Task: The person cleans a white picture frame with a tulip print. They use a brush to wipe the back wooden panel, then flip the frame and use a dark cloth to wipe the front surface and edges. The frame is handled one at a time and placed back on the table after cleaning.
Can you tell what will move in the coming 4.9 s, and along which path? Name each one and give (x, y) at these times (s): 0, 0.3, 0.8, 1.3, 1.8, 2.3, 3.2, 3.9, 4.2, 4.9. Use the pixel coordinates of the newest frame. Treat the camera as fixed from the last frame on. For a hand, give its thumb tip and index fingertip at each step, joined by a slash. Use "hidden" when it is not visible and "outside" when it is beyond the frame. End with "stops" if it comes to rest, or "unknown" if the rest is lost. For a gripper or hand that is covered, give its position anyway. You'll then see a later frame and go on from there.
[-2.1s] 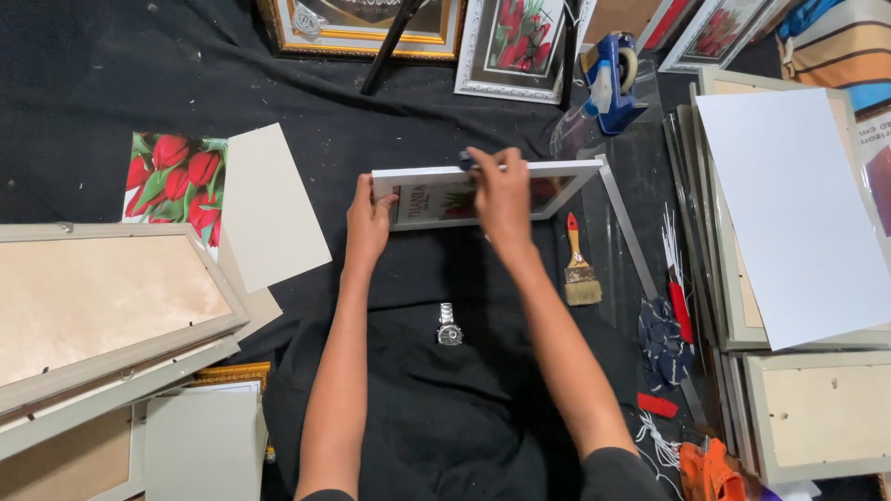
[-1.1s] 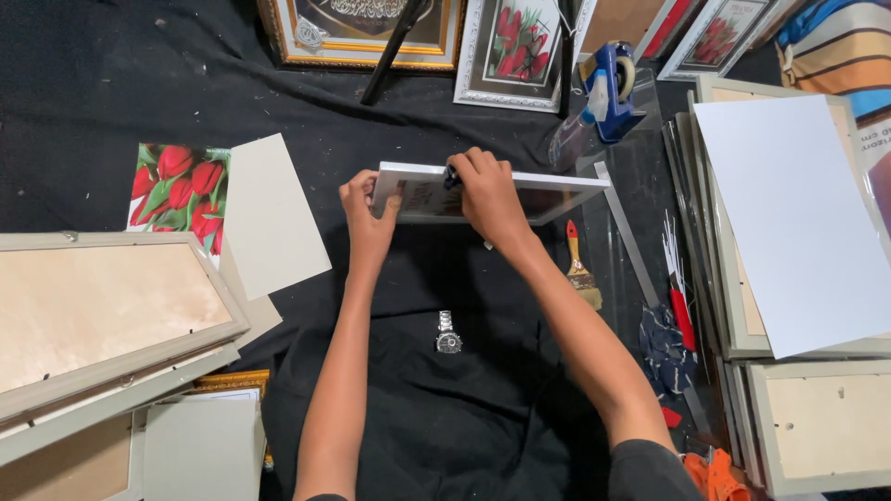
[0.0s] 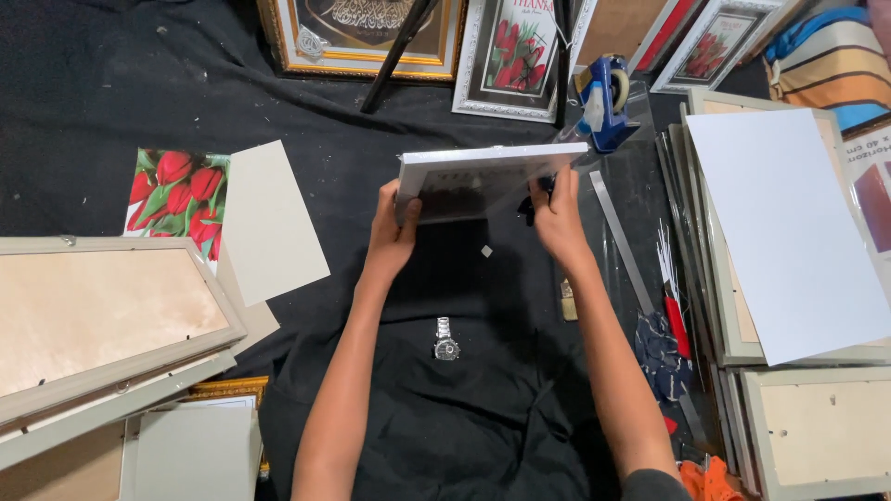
white picture frame with tulip print: (480, 182) (483, 187) (491, 185) (488, 184) (489, 179) (424, 172) (443, 215) (449, 229) stops
small dark wiping cloth: (536, 198) (599, 175) (397, 160) (428, 154) (592, 171) (520, 260) (521, 254) (520, 222) (535, 228) (535, 228)
left hand: (415, 196)/(412, 181) (412, 198)/(411, 192) (414, 202)/(415, 197) (412, 199)/(410, 193) (410, 191)/(412, 186) (376, 198)/(373, 195) (410, 238)/(394, 234) (443, 269)/(425, 282) (415, 266)/(410, 286) (432, 252)/(429, 225)
right hand: (536, 188)/(551, 148) (618, 172)/(606, 134) (421, 173)/(401, 151) (448, 174)/(433, 151) (613, 173)/(607, 151) (533, 251)/(527, 243) (523, 249)/(515, 244) (524, 221)/(527, 213) (496, 252)/(504, 234) (464, 254)/(471, 227)

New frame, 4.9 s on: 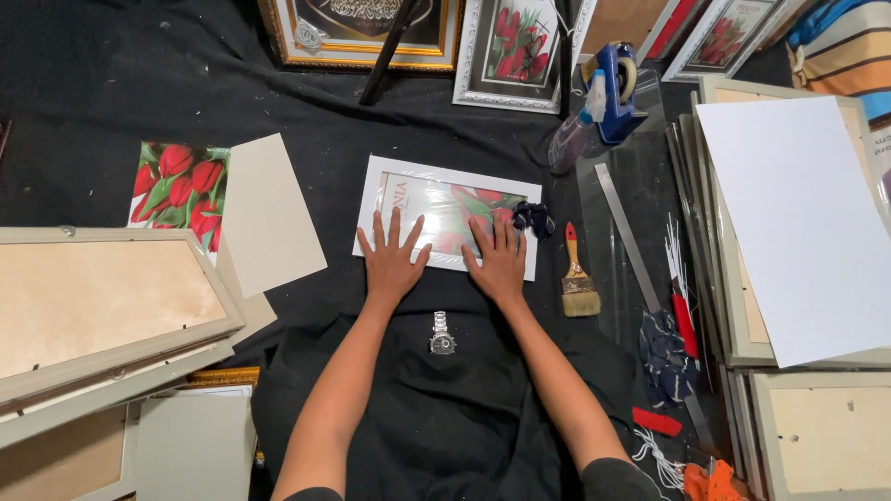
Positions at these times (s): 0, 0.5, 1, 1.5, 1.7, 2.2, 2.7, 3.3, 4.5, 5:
small dark wiping cloth: (533, 218) (533, 218) (533, 218) (533, 218) (533, 218) (533, 218) (523, 217) (504, 214) (387, 191) (527, 209)
left hand: (429, 244)/(425, 216) (429, 245)/(427, 218) (430, 246)/(427, 218) (429, 247)/(426, 218) (429, 246)/(426, 218) (429, 245)/(424, 219) (383, 217)/(357, 218) (372, 217)/(367, 220) (354, 202)/(356, 209) (368, 203)/(364, 210)
right hand: (462, 246)/(469, 218) (462, 246)/(469, 218) (462, 247)/(470, 219) (462, 247)/(469, 219) (462, 246)/(470, 219) (462, 247)/(472, 220) (521, 225)/(529, 213) (508, 225)/(516, 222) (390, 198)/(391, 181) (530, 222)/(538, 208)

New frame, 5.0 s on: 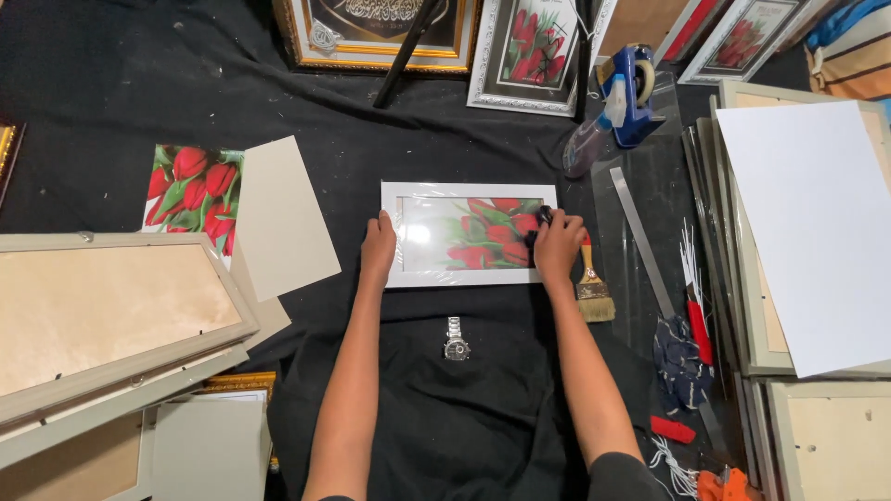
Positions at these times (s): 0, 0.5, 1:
small dark wiping cloth: (544, 216) (408, 249) (503, 248)
right hand: (545, 228)/(554, 215) (400, 269)/(394, 253) (509, 262)/(509, 245)

